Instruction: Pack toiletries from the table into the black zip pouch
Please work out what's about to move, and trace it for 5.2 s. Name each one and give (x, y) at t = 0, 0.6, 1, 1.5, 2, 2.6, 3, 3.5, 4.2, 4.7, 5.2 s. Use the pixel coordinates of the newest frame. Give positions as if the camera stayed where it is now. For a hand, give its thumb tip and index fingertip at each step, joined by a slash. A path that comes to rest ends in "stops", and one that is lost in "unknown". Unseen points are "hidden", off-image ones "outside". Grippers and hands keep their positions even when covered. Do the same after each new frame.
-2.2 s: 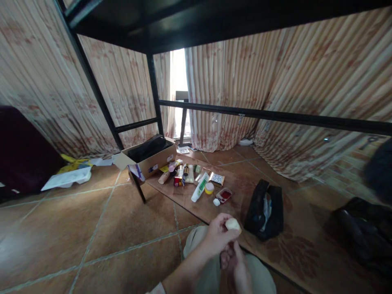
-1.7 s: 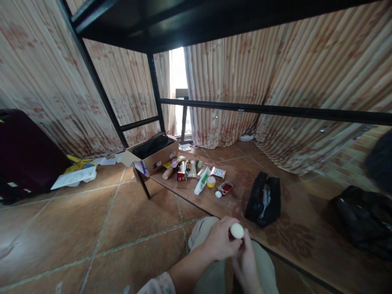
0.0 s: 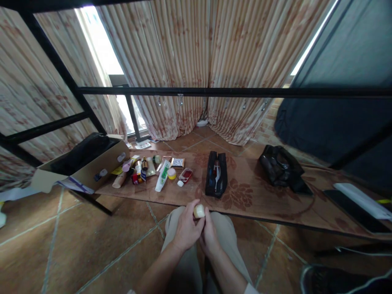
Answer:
right hand: (206, 208)/(195, 209) (205, 207)/(195, 209) (206, 208)/(194, 208) (203, 210)/(195, 208) (199, 211)/(194, 209) (200, 210)/(194, 206) (201, 210)/(194, 208) (203, 208)/(194, 208) stops

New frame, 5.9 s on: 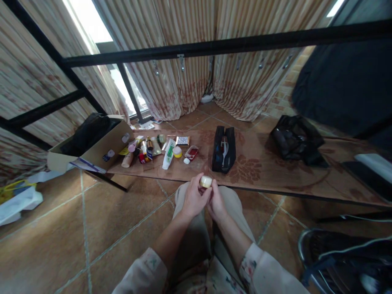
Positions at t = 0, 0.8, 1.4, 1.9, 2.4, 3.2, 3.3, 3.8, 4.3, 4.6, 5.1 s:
left hand: (209, 189)/(205, 175) (203, 183)/(204, 176) (202, 183)/(202, 177) (204, 188)/(204, 178) stops
right hand: (213, 179)/(203, 178) (211, 182)/(207, 179) (209, 183)/(205, 182) stops

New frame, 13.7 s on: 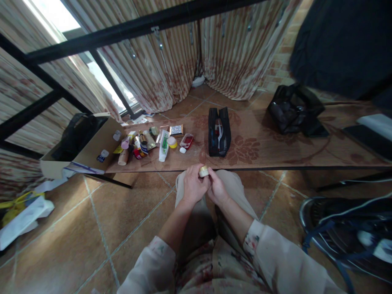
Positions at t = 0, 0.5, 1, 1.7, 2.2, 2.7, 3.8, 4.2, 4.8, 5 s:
small cream-colored jar: (204, 171) (204, 172) (204, 172) (203, 172) (203, 171) (203, 171) (194, 128) (204, 107) (205, 110) (206, 111)
left hand: (206, 175)/(205, 168) (206, 175)/(205, 168) (206, 175)/(205, 168) (205, 176)/(205, 168) (205, 176)/(205, 167) (205, 175)/(204, 166) (199, 131)/(195, 124) (208, 110)/(204, 102) (210, 115)/(208, 106) (209, 115)/(208, 107)
right hand: (208, 167)/(202, 168) (207, 167)/(202, 168) (207, 167)/(202, 169) (202, 172)/(201, 170) (203, 170)/(200, 170) (208, 167)/(199, 170) (244, 117)/(241, 120) (222, 114)/(228, 110) (226, 116)/(227, 113) (225, 116)/(227, 113)

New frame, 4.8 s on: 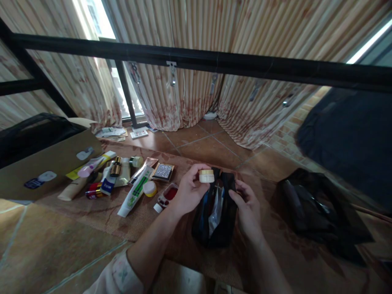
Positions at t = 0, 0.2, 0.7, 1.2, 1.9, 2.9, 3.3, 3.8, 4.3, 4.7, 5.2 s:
small cream-colored jar: (206, 176) (207, 177) (203, 176) (201, 176) (199, 175) (200, 175) (200, 175) (201, 176) (199, 173) stops
left hand: (210, 185)/(211, 172) (209, 185)/(211, 172) (207, 183)/(208, 172) (205, 183)/(206, 173) (204, 182)/(202, 171) (204, 182)/(203, 171) (205, 182)/(202, 170) (206, 183)/(203, 171) (205, 178)/(200, 163) (204, 178)/(200, 164) (208, 180)/(203, 165)
right hand: (231, 191)/(234, 182) (231, 191)/(234, 182) (232, 191)/(235, 183) (233, 190)/(235, 183) (240, 188)/(238, 188) (234, 190)/(233, 189) stops

